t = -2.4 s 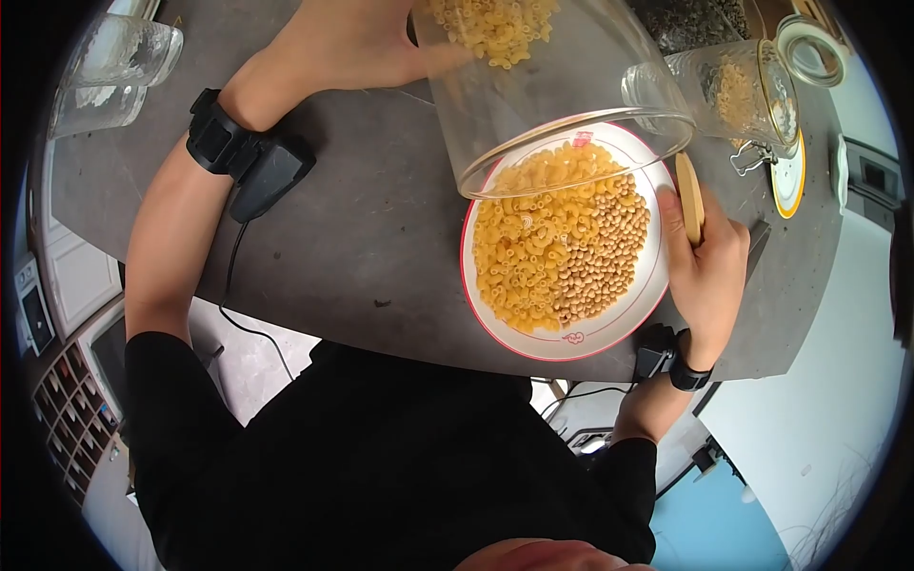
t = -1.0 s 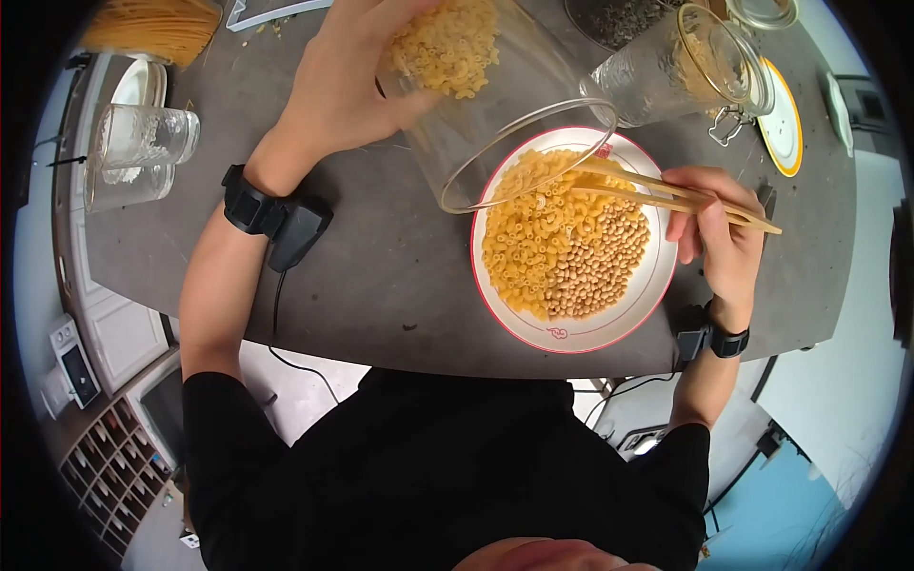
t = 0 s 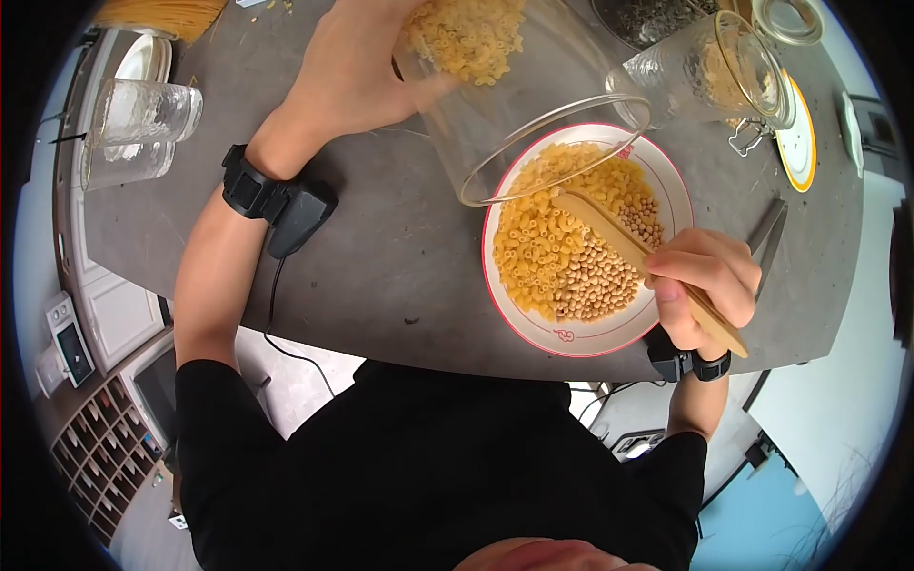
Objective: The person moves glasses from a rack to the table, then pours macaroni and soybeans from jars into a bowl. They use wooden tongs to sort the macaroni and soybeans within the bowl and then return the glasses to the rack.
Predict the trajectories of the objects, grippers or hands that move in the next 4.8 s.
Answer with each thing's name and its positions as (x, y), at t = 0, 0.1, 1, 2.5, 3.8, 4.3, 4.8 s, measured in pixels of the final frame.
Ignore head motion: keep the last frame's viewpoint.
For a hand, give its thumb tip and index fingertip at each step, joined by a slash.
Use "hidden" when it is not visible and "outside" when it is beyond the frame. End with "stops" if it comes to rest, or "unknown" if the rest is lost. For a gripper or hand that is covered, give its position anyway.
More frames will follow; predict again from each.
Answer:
right hand: (650, 275)/(651, 261) (666, 285)/(666, 264) (663, 281)/(664, 262) (634, 275)/(642, 248) (647, 285)/(654, 265) (660, 287)/(665, 258) (685, 311)/(682, 279)

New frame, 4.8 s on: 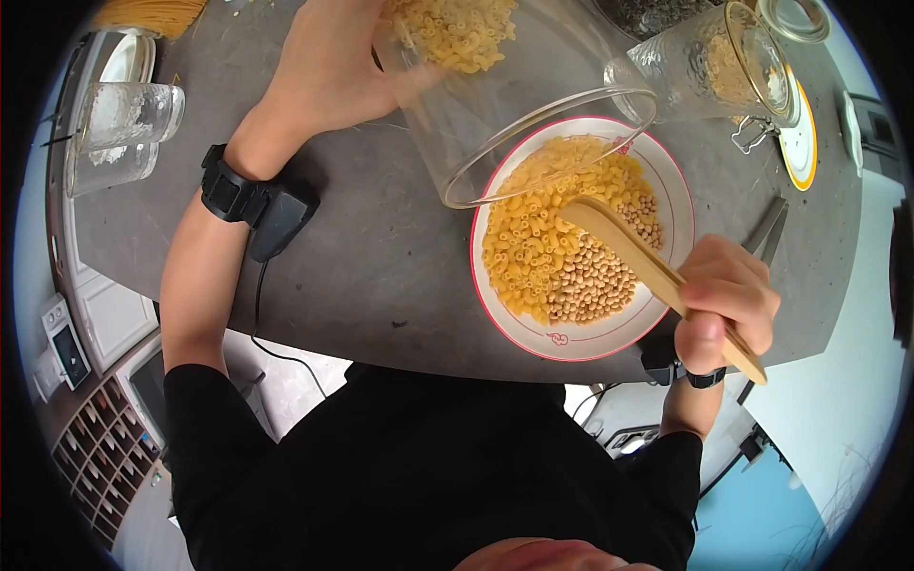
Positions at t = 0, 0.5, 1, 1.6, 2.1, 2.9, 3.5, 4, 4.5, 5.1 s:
wooden tongs: (665, 283) (648, 282) (676, 265) (636, 273) (672, 270) (658, 283) (646, 281) (656, 281) (658, 290) (672, 282)
right hand: (687, 321)/(684, 286) (645, 299)/(653, 270) (694, 347)/(690, 283) (622, 276)/(632, 257) (700, 351)/(692, 296) (660, 299)/(655, 275) (645, 313)/(640, 269) (670, 308)/(662, 280) (659, 312)/(656, 272) (695, 326)/(689, 286)

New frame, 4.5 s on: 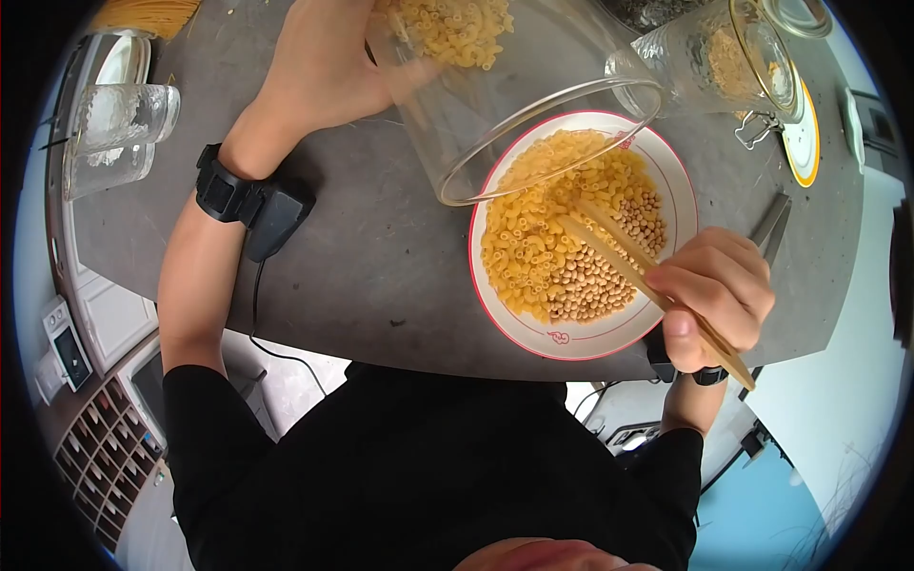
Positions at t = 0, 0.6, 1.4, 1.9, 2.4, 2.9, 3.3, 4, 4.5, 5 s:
wooden tongs: (661, 290) (675, 282) (647, 277) (661, 278) (642, 275) (675, 283) (632, 273) (665, 276) (632, 271) (687, 278)
right hand: (662, 312)/(659, 271) (699, 327)/(692, 286) (642, 285)/(642, 265) (669, 343)/(667, 263) (632, 288)/(637, 267) (689, 345)/(682, 272) (619, 282)/(625, 260) (678, 362)/(679, 279) (618, 280)/(626, 258) (721, 364)/(706, 304)

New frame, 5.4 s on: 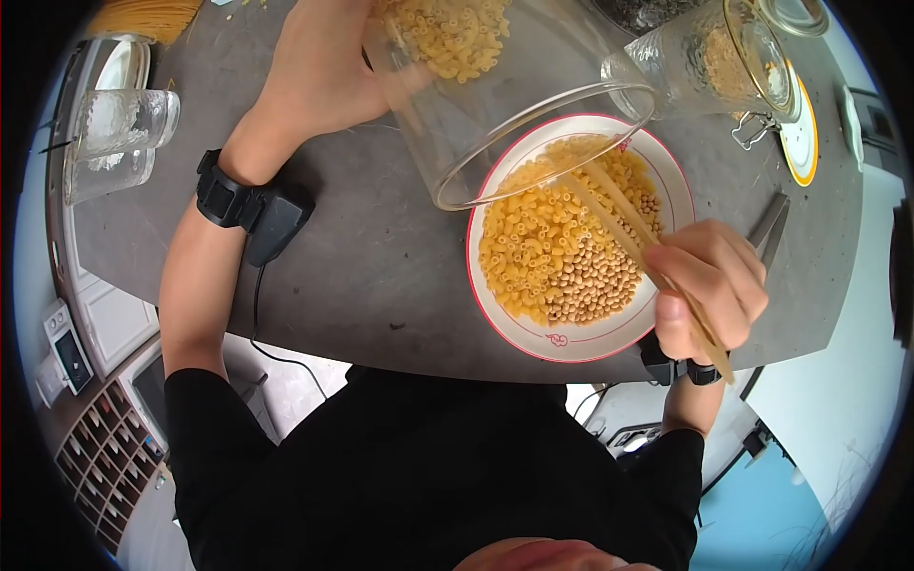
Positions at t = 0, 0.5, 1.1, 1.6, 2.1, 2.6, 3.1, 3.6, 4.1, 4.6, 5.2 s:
wooden tongs: (656, 268) (637, 271) (692, 266) (660, 272) (643, 272) (668, 279) (633, 275) (676, 293) (658, 283) (664, 273) (650, 274)
right hand: (651, 300)/(661, 253) (625, 268)/(631, 254) (735, 323)/(717, 274) (663, 306)/(660, 252) (637, 282)/(639, 261) (684, 317)/(678, 273) (619, 279)/(623, 263) (673, 300)/(676, 269) (659, 278)/(658, 262) (708, 337)/(699, 266) (649, 268)/(649, 257)

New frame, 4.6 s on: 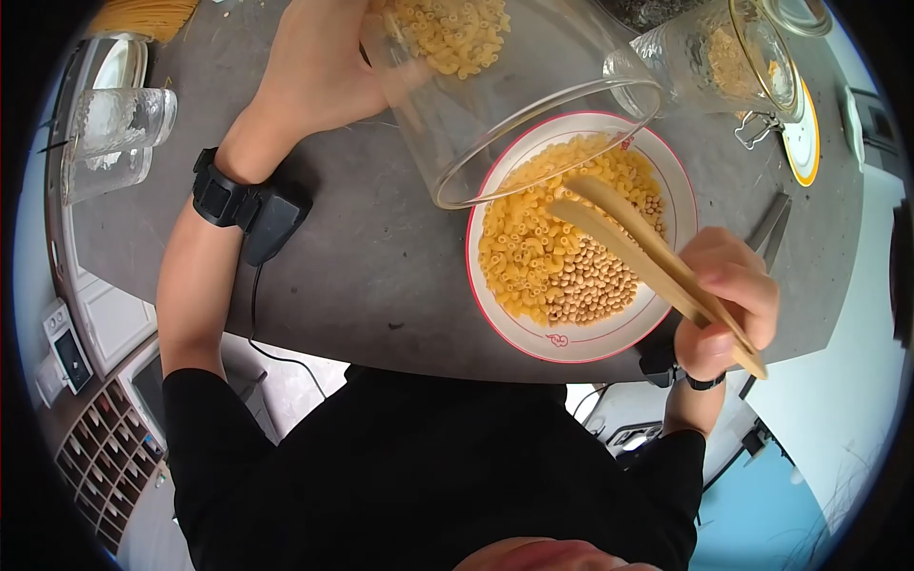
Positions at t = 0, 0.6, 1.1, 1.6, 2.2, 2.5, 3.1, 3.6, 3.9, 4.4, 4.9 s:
wooden tongs: (667, 274) (653, 275) (664, 275) (640, 277) (631, 276) (640, 278) (661, 286) (630, 277) (649, 292) (667, 290) (652, 286)
right hand: (711, 340)/(702, 268) (652, 269)/(652, 258) (689, 345)/(699, 275) (634, 278)/(635, 260) (623, 284)/(629, 260) (633, 277)/(638, 270) (682, 343)/(695, 277) (619, 277)/(625, 264) (651, 302)/(667, 291) (676, 320)/(692, 269) (644, 283)/(661, 271)

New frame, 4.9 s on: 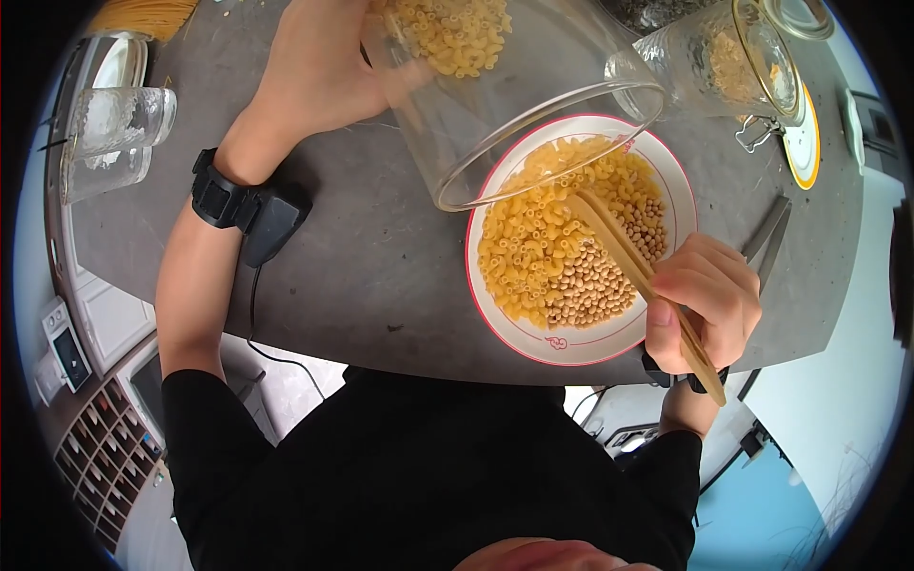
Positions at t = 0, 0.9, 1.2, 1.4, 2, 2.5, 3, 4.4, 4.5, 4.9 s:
wooden tongs: (653, 290) (647, 278) (649, 282) (674, 281) (637, 278) (668, 276) (639, 281) (664, 287) (658, 284) (633, 273)
right hand: (645, 287)/(661, 275) (637, 285)/(661, 261) (639, 277)/(655, 267) (670, 311)/(705, 287) (627, 278)/(651, 264) (655, 295)/(684, 276) (632, 283)/(648, 271) (668, 339)/(696, 284) (655, 313)/(684, 272) (628, 273)/(629, 268)

